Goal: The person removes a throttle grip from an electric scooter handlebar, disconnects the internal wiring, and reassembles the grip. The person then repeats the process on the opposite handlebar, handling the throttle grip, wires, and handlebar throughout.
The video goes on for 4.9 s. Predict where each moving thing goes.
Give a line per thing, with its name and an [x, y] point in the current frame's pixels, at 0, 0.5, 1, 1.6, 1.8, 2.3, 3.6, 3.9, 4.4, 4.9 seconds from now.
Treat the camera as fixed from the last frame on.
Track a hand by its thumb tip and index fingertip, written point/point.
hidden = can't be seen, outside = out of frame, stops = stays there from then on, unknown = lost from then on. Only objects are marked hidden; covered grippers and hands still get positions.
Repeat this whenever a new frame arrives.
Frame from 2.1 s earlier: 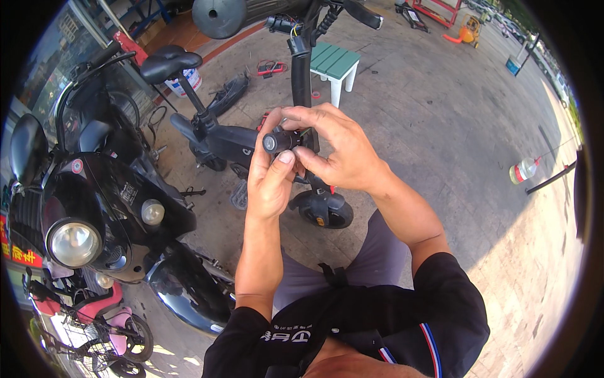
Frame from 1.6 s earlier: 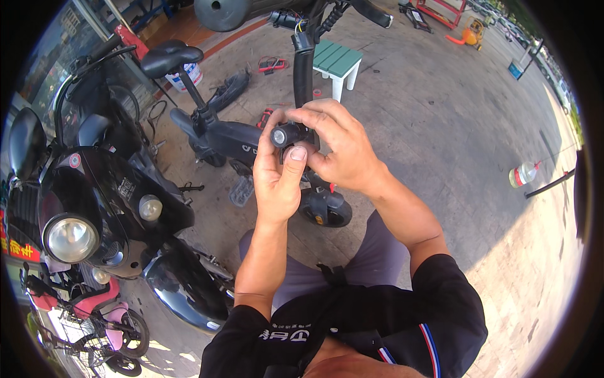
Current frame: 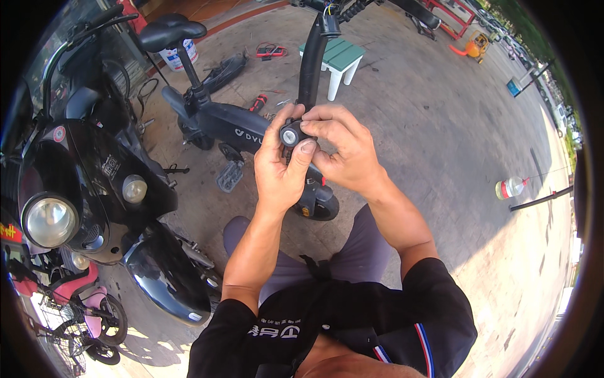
black cylindrical switch with clamp and colored wires: [293, 135] [291, 149] [300, 148] [300, 145] [305, 150] [319, 152] [308, 141] [308, 139] [307, 135] [302, 129]
left hand: [309, 142]/[289, 107] [289, 165]/[290, 121] [293, 165]/[289, 122] [289, 158]/[290, 121] [299, 164]/[295, 127] [323, 169]/[310, 131] [294, 147]/[302, 130] [294, 145]/[302, 128] [292, 141]/[299, 125] [288, 139]/[295, 117]
right hand: [309, 143]/[306, 127] [306, 164]/[306, 131] [316, 158]/[314, 132] [316, 161]/[314, 128] [317, 167]/[313, 132] [334, 164]/[330, 134] [318, 155]/[310, 125] [317, 151]/[310, 124] [314, 147]/[309, 116] [312, 142]/[307, 108]

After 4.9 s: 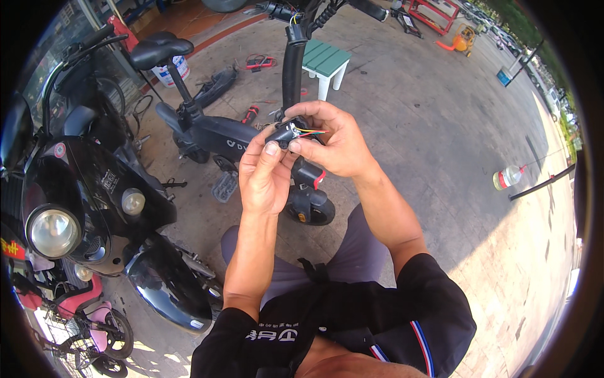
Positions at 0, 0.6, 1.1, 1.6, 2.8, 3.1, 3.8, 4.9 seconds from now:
black cylindrical switch with clamp and colored wires: [284, 134] [282, 136] [290, 135] [289, 134] [292, 128] [296, 136] [296, 137] [279, 130]
left hand: [271, 144]/[277, 124] [278, 152]/[268, 125] [293, 150]/[276, 126] [296, 148]/[279, 120] [286, 148]/[280, 118] [289, 155]/[285, 125] [285, 153]/[288, 127] [272, 149]/[270, 121]
right hand: [294, 146]/[287, 114] [294, 145]/[286, 115] [306, 138]/[291, 115] [298, 145]/[294, 120] [297, 140]/[294, 114] [301, 149]/[297, 123] [305, 149]/[296, 125] [285, 146]/[281, 117]

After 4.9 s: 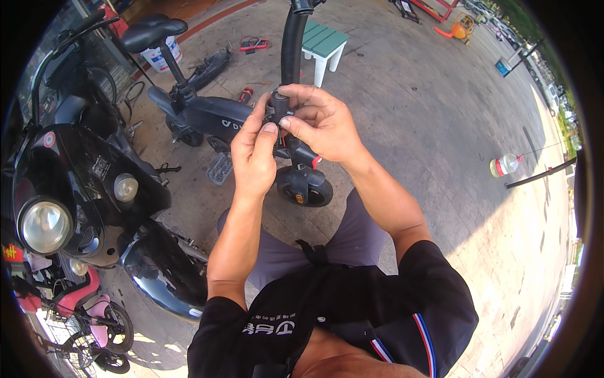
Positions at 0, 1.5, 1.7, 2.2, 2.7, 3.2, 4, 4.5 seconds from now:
left hand: [272, 125]/[269, 96] [265, 117]/[262, 94] [267, 121]/[260, 93] [270, 123]/[264, 96] [248, 123]/[264, 97] [249, 123]/[261, 98] [285, 128]/[269, 98] [280, 123]/[267, 99]
right hand: [285, 121]/[280, 91] [282, 118]/[277, 87] [281, 120]/[279, 90] [283, 120]/[279, 93] [284, 122]/[279, 96] [281, 120]/[273, 95] [288, 125]/[284, 99] [287, 128]/[281, 106]

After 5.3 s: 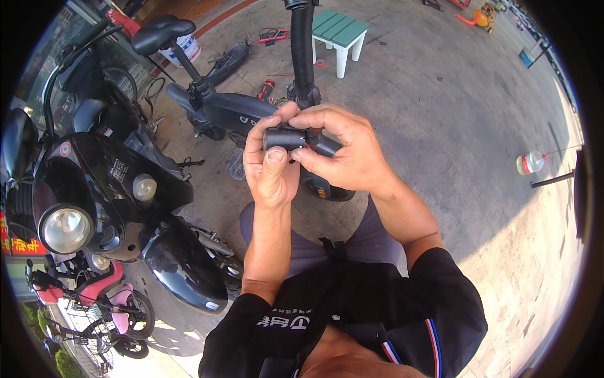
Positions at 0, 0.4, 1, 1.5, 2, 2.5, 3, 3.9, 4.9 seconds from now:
black cylindrical switch with clamp and colored wires: [284, 138] [283, 131] [289, 108] [292, 102] [294, 115] [291, 116] [285, 120] [283, 125] [282, 136]
left hand: [278, 155]/[275, 116] [274, 142]/[271, 108] [285, 135]/[271, 101] [270, 137]/[260, 103] [278, 145]/[270, 106] [282, 139]/[273, 108] [284, 145]/[266, 112] [284, 149]/[276, 113] [276, 149]/[273, 119]
right hand: [299, 155]/[296, 122] [299, 144]/[294, 119] [304, 123]/[299, 98] [307, 118]/[312, 92] [308, 129]/[309, 102] [310, 131]/[308, 111] [307, 136]/[303, 127] [299, 142]/[297, 113] [297, 148]/[293, 116]

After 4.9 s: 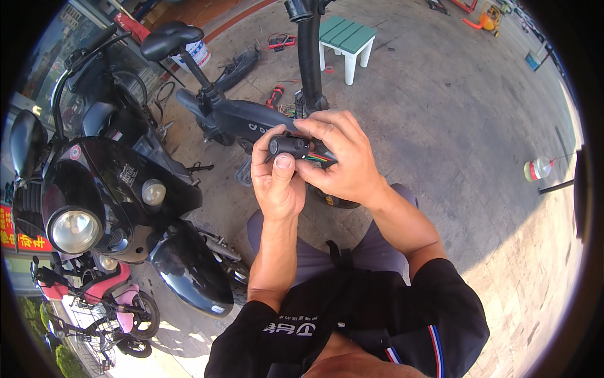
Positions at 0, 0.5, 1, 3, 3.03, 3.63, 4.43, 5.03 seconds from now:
black cylindrical switch with clamp and colored wires: [289, 146] [297, 152] [301, 150] [296, 136] [296, 134] [231, 25] outside [289, 100]
left hand: [282, 160]/[280, 129] [291, 172]/[283, 134] [295, 162]/[284, 132] [285, 155]/[283, 129] [285, 154]/[283, 127] [213, 39]/[221, 18] [232, 4]/outside [273, 91]/[288, 96]
right hand: [304, 158]/[300, 126] [310, 169]/[303, 136] [315, 161]/[306, 134] [302, 150]/[298, 121] [302, 148]/[298, 119] [309, 108]/[311, 66] [336, 136]/[336, 113] [312, 113]/[288, 111]

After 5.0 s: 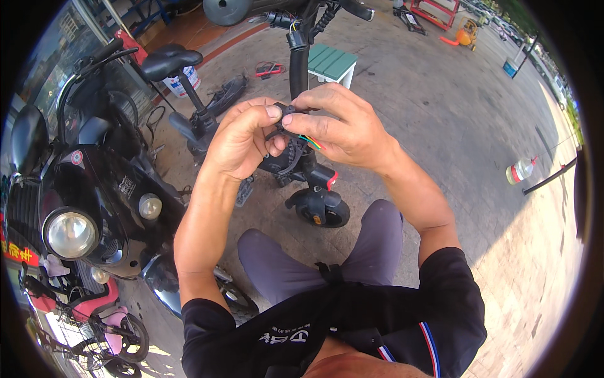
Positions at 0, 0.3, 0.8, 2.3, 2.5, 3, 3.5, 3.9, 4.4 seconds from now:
black cylindrical switch with clamp and colored wires: [286, 115] [297, 118] [286, 95] [275, 26] [273, 28] [264, 37] [255, 48] [250, 51] [243, 59]
left hand: [273, 107]/[285, 112] [274, 116]/[289, 107] [276, 114]/[270, 80] [254, 23]/[257, 10] [253, 24]/[255, 10] [246, 32]/[250, 12] [236, 43]/[244, 30] [231, 42]/[240, 26] [218, 54]/[241, 41]
right hand: [305, 127]/[287, 122] [311, 134]/[303, 110] [287, 114]/[293, 76] [289, 34]/[308, 19] [288, 37]/[302, 17] [283, 45]/[298, 21] [298, 36]/[301, 20] [299, 40]/[299, 15] [303, 37]/[297, 21]

